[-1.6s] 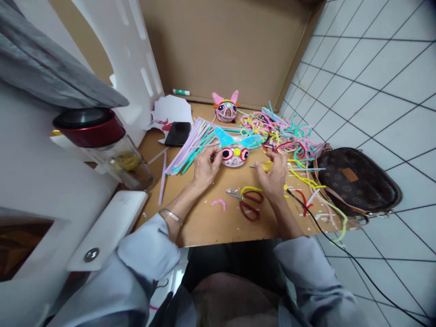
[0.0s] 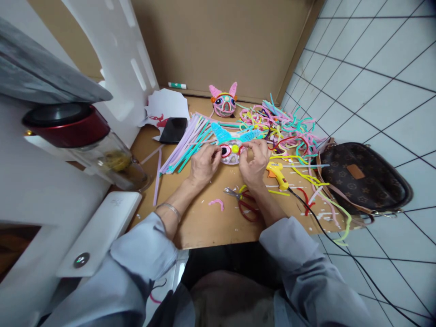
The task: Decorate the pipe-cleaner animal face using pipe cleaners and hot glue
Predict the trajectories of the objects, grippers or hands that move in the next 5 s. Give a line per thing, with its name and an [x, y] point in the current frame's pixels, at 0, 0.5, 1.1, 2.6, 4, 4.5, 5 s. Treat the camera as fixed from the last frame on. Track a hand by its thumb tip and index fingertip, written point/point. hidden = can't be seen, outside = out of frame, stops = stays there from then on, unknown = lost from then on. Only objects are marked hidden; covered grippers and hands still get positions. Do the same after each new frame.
left hand: [219, 151]/[220, 155] [221, 153]/[222, 154] [222, 153]/[223, 154] [220, 154]/[225, 153] [218, 149]/[211, 147] stops
right hand: [246, 150]/[240, 147] [247, 150]/[242, 148] [247, 153]/[251, 148] stops

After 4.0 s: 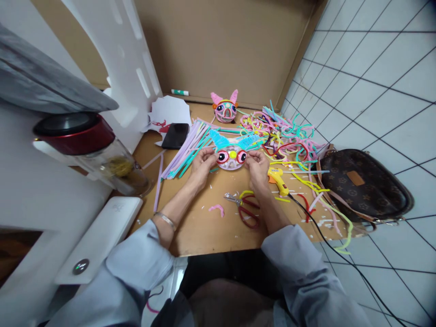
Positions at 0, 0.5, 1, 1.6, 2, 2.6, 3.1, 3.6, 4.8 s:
left hand: [219, 155]/[212, 152] [222, 157]/[213, 152] [217, 155]/[212, 153] [221, 158]/[213, 152] [221, 157]/[214, 153] [221, 159]/[214, 152] [220, 158]/[215, 153] [222, 159]/[215, 153] [228, 163]/[219, 154]
right hand: [246, 158]/[249, 154] [246, 158]/[250, 154] [246, 158]/[250, 154] [246, 157]/[250, 154] [246, 158]/[250, 154] [246, 157]/[251, 154] [247, 157]/[251, 154] [243, 154]/[252, 150] [233, 161]/[252, 140]

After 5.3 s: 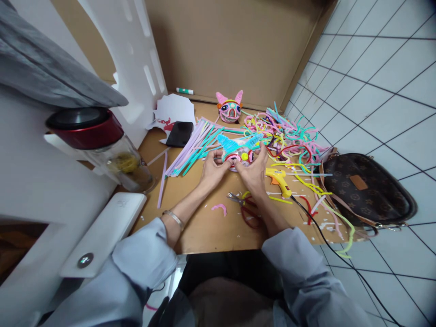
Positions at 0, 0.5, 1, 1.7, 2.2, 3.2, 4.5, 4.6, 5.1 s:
left hand: [232, 161]/[223, 154] [229, 160]/[222, 155] [229, 160]/[223, 156] [232, 161]/[223, 156] [231, 160]/[223, 156] [220, 159]/[219, 155] [228, 165]/[220, 151] [226, 164]/[219, 153] [226, 158]/[224, 156]
right hand: [235, 161]/[257, 141] [238, 159]/[258, 140] [239, 161]/[257, 141] [237, 161]/[256, 142] [238, 160]/[258, 142] [279, 149]/[277, 152] [264, 147]/[257, 149] stops

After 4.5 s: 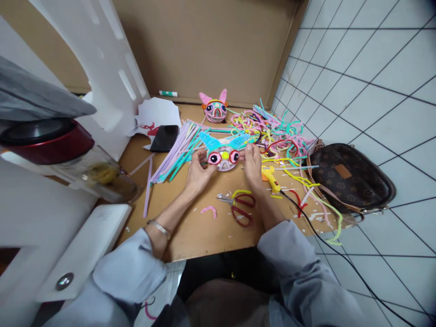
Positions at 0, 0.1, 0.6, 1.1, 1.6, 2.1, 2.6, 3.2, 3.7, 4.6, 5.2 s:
yellow hot glue gun: [268, 174] [268, 174] [268, 174] [268, 174] [268, 174] [268, 174] [263, 172] [265, 170] [267, 148] [242, 147] [239, 147]
left hand: [215, 166]/[207, 152] [214, 165]/[205, 154] [212, 159]/[210, 157] [214, 159]/[213, 158] [214, 161]/[214, 160] [214, 160]/[215, 161] [213, 158]/[213, 159] [209, 155]/[204, 154] [205, 158]/[207, 153] [210, 156]/[207, 153] [210, 156]/[208, 152]
right hand: [249, 144]/[244, 147] [249, 145]/[244, 148] [249, 146]/[246, 146] [249, 146]/[245, 147] [247, 147]/[243, 147] [247, 147]/[243, 147] [273, 163]/[272, 158] [263, 178]/[272, 179] [257, 160]/[271, 155] [247, 159]/[252, 148] [245, 157]/[250, 150]

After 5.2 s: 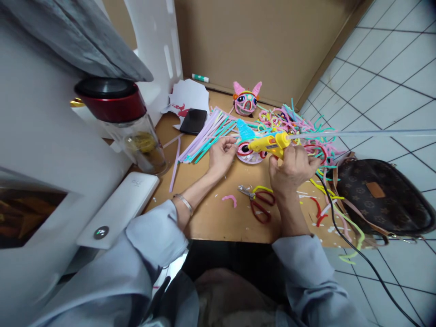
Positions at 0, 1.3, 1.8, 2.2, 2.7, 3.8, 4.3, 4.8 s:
yellow hot glue gun: [272, 144] [275, 144] [275, 145] [275, 145] [274, 144] [283, 145] [303, 172] [302, 175]
left hand: [238, 147]/[237, 143] [240, 149]/[243, 150] [239, 149]/[243, 150] [239, 149]/[243, 151] [239, 149]/[243, 150] [238, 151]/[242, 150] [239, 147]/[237, 144] [247, 144]/[240, 141]
right hand: [275, 155]/[280, 149] [279, 158]/[282, 151] [279, 158]/[282, 152] [279, 158]/[282, 150] [278, 158]/[281, 151] [281, 157]/[285, 156] [295, 180]/[307, 178] [288, 161]/[284, 157]

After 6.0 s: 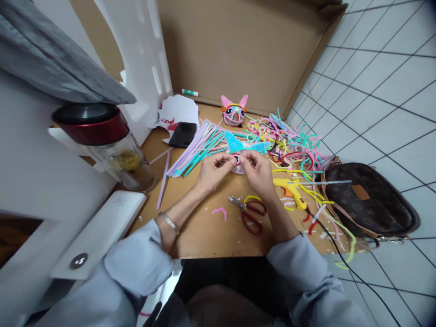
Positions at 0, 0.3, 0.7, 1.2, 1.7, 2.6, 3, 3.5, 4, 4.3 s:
left hand: [239, 160]/[235, 165] [238, 163]/[236, 167] [238, 162]/[235, 167] [237, 163]/[234, 167] [229, 158]/[227, 160] [233, 163]/[231, 165] [233, 163]/[231, 166] [230, 163]/[229, 165] [232, 163]/[232, 164] [233, 165]/[232, 165]
right hand: [240, 157]/[239, 161] [239, 158]/[237, 162] [239, 159]/[237, 162] [239, 159]/[237, 163] [262, 151]/[264, 150] [248, 161]/[251, 140] [246, 161]/[250, 140] [244, 162]/[248, 141] [241, 163]/[248, 141] [240, 162]/[248, 141]

